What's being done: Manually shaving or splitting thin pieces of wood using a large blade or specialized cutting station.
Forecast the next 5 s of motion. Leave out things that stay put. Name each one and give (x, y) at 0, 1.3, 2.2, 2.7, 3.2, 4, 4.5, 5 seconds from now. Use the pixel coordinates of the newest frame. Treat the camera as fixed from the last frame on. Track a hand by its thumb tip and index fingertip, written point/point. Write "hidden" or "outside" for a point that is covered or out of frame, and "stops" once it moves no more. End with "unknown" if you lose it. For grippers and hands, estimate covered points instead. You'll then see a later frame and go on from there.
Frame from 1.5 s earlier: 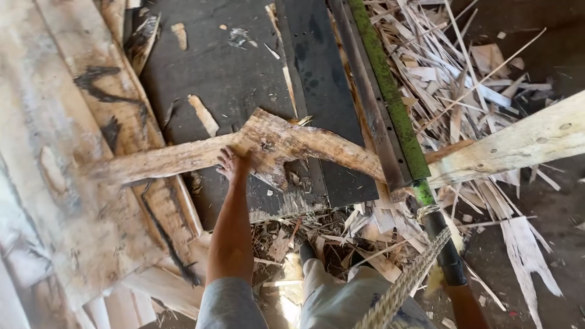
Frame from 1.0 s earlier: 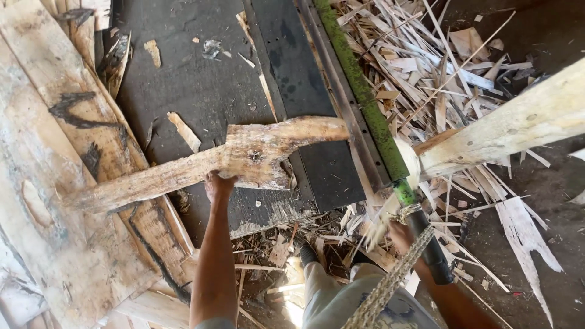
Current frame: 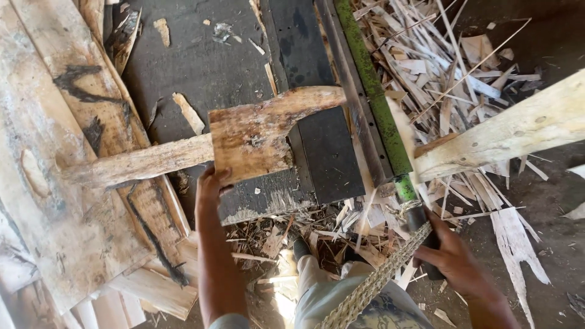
green lever cutter blade with handle: (380, 119) (398, 100) (378, 118) (382, 117) (382, 117) (369, 109) hidden hidden
squarish veneer piece with knot: (250, 142) (322, 121) (294, 110) (314, 126) (319, 117) (303, 137) (162, 206) hidden
long narrow veneer strip: (142, 163) (167, 168) (151, 192) stops
left hand: (228, 168)/(223, 171) (303, 148)/(302, 149) (286, 148)/(287, 143) (292, 160)/(306, 147) (298, 153)/(310, 140) (284, 164)/(278, 155) (165, 224)/(161, 223) (205, 222)/(195, 220)
right hand: (418, 238)/(421, 207) (437, 234)/(448, 198) (414, 244)/(419, 219) (418, 247)/(424, 216) (403, 240)/(416, 217) (398, 238)/(408, 221) unknown

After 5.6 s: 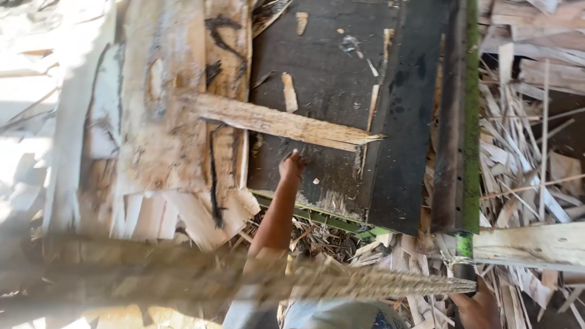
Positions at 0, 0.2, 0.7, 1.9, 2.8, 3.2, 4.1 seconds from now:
green lever cutter blade with handle: (464, 160) (464, 174) (464, 172) (464, 180) (454, 179) (467, 179) (472, 185)
long narrow veneer strip: (279, 123) (283, 134) (238, 109) (327, 153) (326, 152) (360, 160) (372, 157)
left hand: (296, 151)/(297, 150) (294, 142)/(292, 143) (295, 139)/(290, 135) (353, 163)/(347, 160) (353, 160)/(351, 159) (368, 164)/(369, 163) (328, 192)/(310, 168)
right hand: (451, 287)/(459, 278) (447, 294)/(458, 289) (444, 295)/(456, 294) (448, 294)/(462, 283) (434, 288)/(448, 279) (448, 295)/(465, 288) (457, 310)/(470, 290)

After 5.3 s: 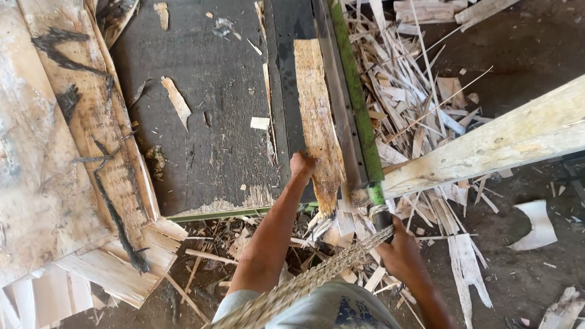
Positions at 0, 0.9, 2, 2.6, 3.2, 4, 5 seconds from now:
green lever cutter blade with handle: (358, 123) (348, 128) (342, 118) (336, 125) (338, 125) (332, 132) (325, 133)
long narrow veneer strip: (318, 123) (281, 113) (314, 115) (317, 114) (288, 141) (229, 151) (201, 158)
left hand: (317, 161)/(308, 153) (298, 165)/(273, 150) (314, 149)/(299, 130) (314, 147)/(301, 127) (294, 175)/(284, 161) (283, 150)/(281, 151) (252, 165)/(237, 164)
right hand: (377, 241)/(385, 219) (367, 242)/(375, 222) (369, 238)/(380, 212) (353, 229)/(364, 218) (357, 233)/(372, 222) (362, 243)/(375, 225) (356, 239)/(365, 226)

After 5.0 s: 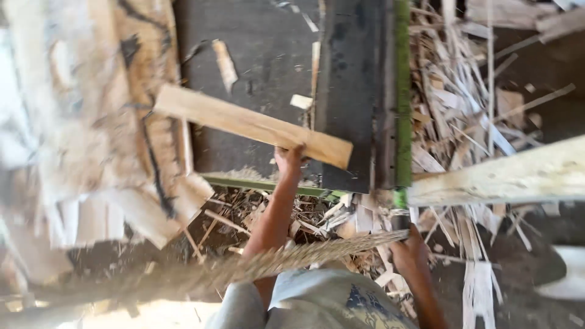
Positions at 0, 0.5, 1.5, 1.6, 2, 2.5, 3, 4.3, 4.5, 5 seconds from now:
green lever cutter blade with handle: (398, 119) (378, 109) stops
long narrow veneer strip: (253, 125) (169, 151) hidden hidden hidden hidden hidden hidden hidden hidden
large split veneer sheet: hidden outside outside outside outside outside outside outside (6, 85) (223, 128)
left hand: (299, 143)/(284, 139) (204, 177)/(193, 169) (31, 174)/(6, 172) (33, 173)/(13, 171) (31, 175)/(16, 174) (11, 187)/outside outside outside (1, 162)/(15, 147) (186, 184)/(193, 167)
right hand: (388, 237)/(398, 228) (342, 206)/(334, 215) (178, 209)/(189, 201) (164, 207)/(176, 197) (131, 191)/(138, 168) (121, 185)/(133, 164) (44, 202)/(56, 186) outside (28, 208)/(73, 172) (184, 215)/(221, 200)

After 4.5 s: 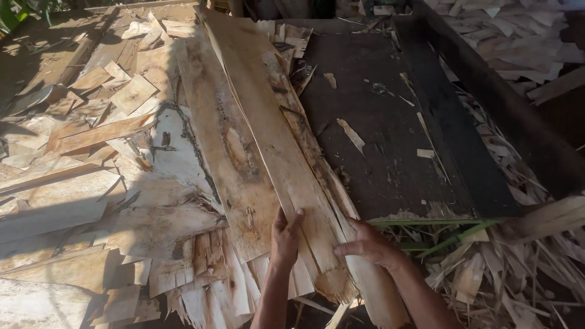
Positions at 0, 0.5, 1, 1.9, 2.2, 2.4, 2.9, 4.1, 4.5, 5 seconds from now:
large split veneer sheet: (283, 151) (407, 167) (424, 158) (352, 155) (362, 162) (385, 169) (457, 156) (452, 142) (457, 135) (467, 132)
left hand: (300, 212)/(298, 200) (386, 225)/(377, 212) (434, 208)/(446, 213) (348, 216)/(369, 217) (374, 233)/(392, 234) (419, 266)/(426, 267) (473, 293)/(463, 283) (470, 194)/(456, 192) (466, 191)/(444, 175) (466, 188)/(445, 170)
right hand: (334, 249)/(337, 216) (404, 251)/(420, 233) (404, 225)/(418, 202) (383, 233)/(399, 214) (411, 246)/(424, 241) (447, 241)/(454, 231) (497, 237)/(490, 239) (514, 236)/(506, 232) (542, 225)/(532, 215) outside/(575, 212)

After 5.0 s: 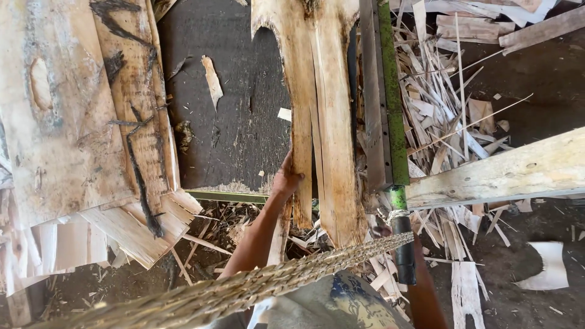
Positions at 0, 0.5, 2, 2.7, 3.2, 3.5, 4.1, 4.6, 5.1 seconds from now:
green lever cutter blade with handle: (389, 119) (388, 121) (387, 121) (392, 108) (374, 129) (381, 127) (382, 124) (383, 126) (385, 128)
large split veneer sheet: (320, 110) (328, 108) (320, 115) (322, 100) (312, 107) (309, 112) (309, 106) (309, 85) (301, 101)
left hand: (303, 174)/(292, 149) (306, 177)/(301, 146) (298, 178)/(291, 154) (306, 158)/(297, 136) (293, 162)/(285, 139) (287, 167)/(270, 147) (340, 152)/(322, 132) (303, 121)/(303, 107) (271, 138)/(268, 128)
right hand: (400, 238)/(391, 224) (383, 254)/(400, 223) (387, 253)/(402, 224) (391, 248)/(404, 226) (378, 256)/(394, 232) (380, 251)/(393, 231) (377, 245)/(388, 233) (377, 250)/(393, 237) (379, 249)/(391, 234)

